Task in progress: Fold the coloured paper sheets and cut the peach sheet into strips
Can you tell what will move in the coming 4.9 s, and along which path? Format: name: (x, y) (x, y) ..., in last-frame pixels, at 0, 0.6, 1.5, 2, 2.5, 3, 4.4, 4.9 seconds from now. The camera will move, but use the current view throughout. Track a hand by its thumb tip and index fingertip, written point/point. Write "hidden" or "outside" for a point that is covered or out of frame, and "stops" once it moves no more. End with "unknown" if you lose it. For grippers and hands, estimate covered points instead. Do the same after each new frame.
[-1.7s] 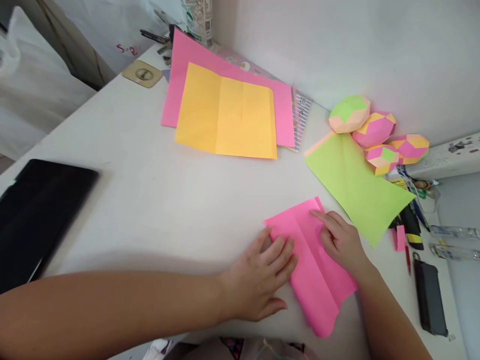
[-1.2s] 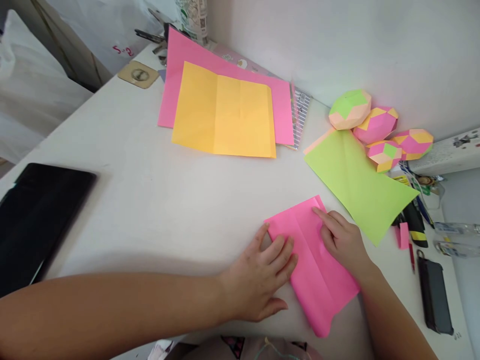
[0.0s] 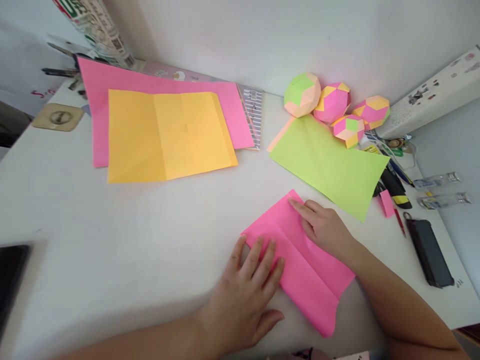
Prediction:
left hand: (285, 316)/(285, 261) (283, 311)/(279, 258) (283, 303)/(269, 251) (282, 300)/(269, 250) (284, 307)/(287, 255) (283, 309)/(286, 254) (272, 300)/(253, 247) (273, 297)/(253, 248)
right hand: (304, 214)/(290, 200) (308, 217)/(288, 197) (313, 217)/(290, 197) stops

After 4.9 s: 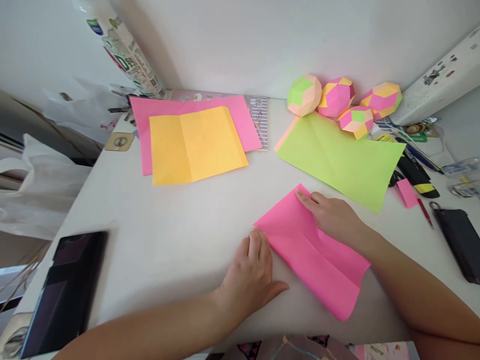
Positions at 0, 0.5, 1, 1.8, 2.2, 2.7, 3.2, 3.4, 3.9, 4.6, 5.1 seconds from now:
folded bright pink paper sheet: (313, 248) (314, 250) (299, 256) (287, 272) (286, 272) (284, 271) (285, 268) (286, 268) (293, 269) (299, 273) (295, 274)
left hand: (286, 282)/(265, 237) (285, 282)/(266, 240) (281, 306)/(260, 304) (293, 313)/(288, 289) (295, 309)/(307, 270) (292, 310)/(306, 268) (294, 320)/(308, 267) (293, 320)/(309, 268) (294, 315)/(312, 269) (296, 313)/(317, 273) (296, 316)/(317, 273)
right hand: (322, 211)/(298, 193) (312, 206)/(298, 192) (380, 261)/(368, 234) (345, 262)/(332, 246) (340, 257)/(330, 241) (344, 264)/(329, 247) (346, 268)/(329, 247) (346, 267)/(329, 247) (344, 266)/(356, 245) (346, 280)/(368, 256) (357, 280)/(362, 259)

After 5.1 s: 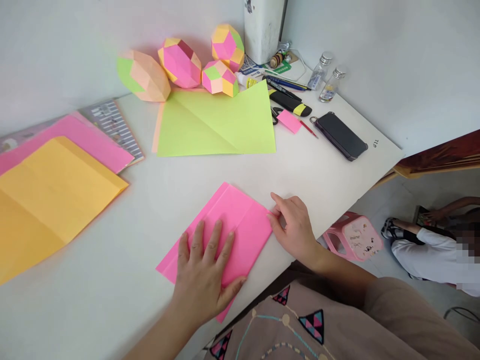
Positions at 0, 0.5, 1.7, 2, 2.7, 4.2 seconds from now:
folded bright pink paper sheet: (217, 246) (219, 245) (220, 247) (220, 247) (222, 247) (216, 215)
right hand: (274, 212)/(268, 194) (275, 214)/(274, 194) (277, 215)/(285, 190) (275, 221)/(278, 197) (283, 211)/(294, 183) (279, 191)/(272, 179)

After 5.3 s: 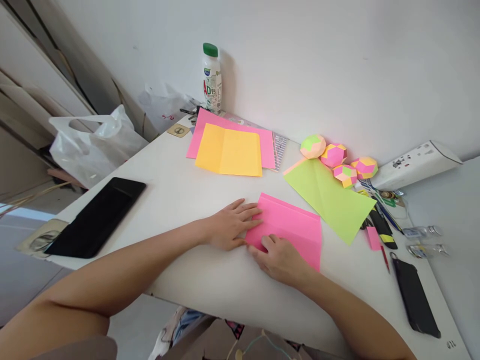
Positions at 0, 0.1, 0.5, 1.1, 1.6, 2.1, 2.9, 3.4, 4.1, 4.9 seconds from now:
folded bright pink paper sheet: (286, 230) (286, 230) (285, 229) (288, 233) (288, 235) (287, 234) (296, 240) (293, 237) (300, 248) (244, 189)
left hand: (246, 242)/(263, 222) (246, 242)/(263, 222) (246, 241)/(263, 223) (246, 240)/(262, 223) (244, 235)/(264, 221) (246, 242)/(264, 222) (246, 242)/(268, 225) (246, 238)/(264, 216) (255, 246)/(269, 221) (213, 176)/(208, 175)
right hand: (260, 254)/(250, 246) (263, 255)/(252, 248) (283, 265)/(273, 257) (326, 288)/(317, 276) (300, 275)/(288, 265) (258, 256)/(250, 247) (340, 262)/(330, 262) (317, 249)/(316, 240) (326, 254)/(323, 247) (335, 242)/(332, 236)

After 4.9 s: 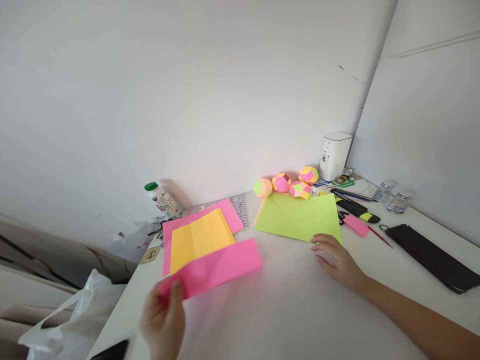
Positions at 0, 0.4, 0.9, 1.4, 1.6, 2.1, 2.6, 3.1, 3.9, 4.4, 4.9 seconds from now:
folded bright pink paper sheet: (212, 271) (203, 257) (192, 241) (186, 243) stops
lime green paper sheet: (299, 217) (299, 217) (299, 217) (298, 219) (298, 219) (301, 219) (276, 284) (272, 279) (248, 305) (285, 286) (279, 288)
right hand: (317, 255)/(312, 251) (318, 252)/(313, 242) (317, 250)/(313, 241) (297, 242)/(294, 231) (291, 238)/(289, 229) (304, 233)/(303, 242) (266, 341)/(266, 323) (278, 296)/(273, 298) (301, 247)/(297, 248) (310, 265)/(298, 255) outside/(303, 326)

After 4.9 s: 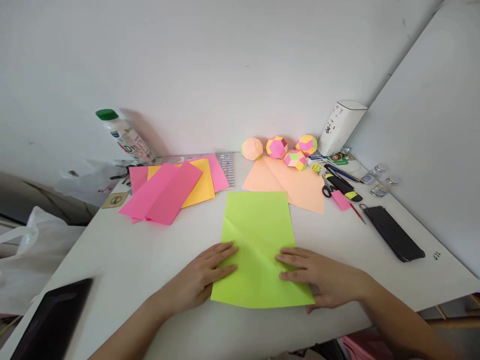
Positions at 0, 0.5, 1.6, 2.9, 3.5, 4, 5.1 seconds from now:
lime green paper sheet: (260, 246) (261, 243) (263, 237) (259, 236) stops
left hand: (211, 275)/(242, 267) (221, 280)/(244, 271) (241, 278)/(249, 258) (265, 318)/(258, 273) (265, 318)/(259, 273) (263, 317)/(258, 273) (264, 318)/(249, 273)
right hand: (306, 310)/(277, 277) (315, 343)/(279, 287) (261, 252)/(247, 241) (259, 252)/(241, 248) stops

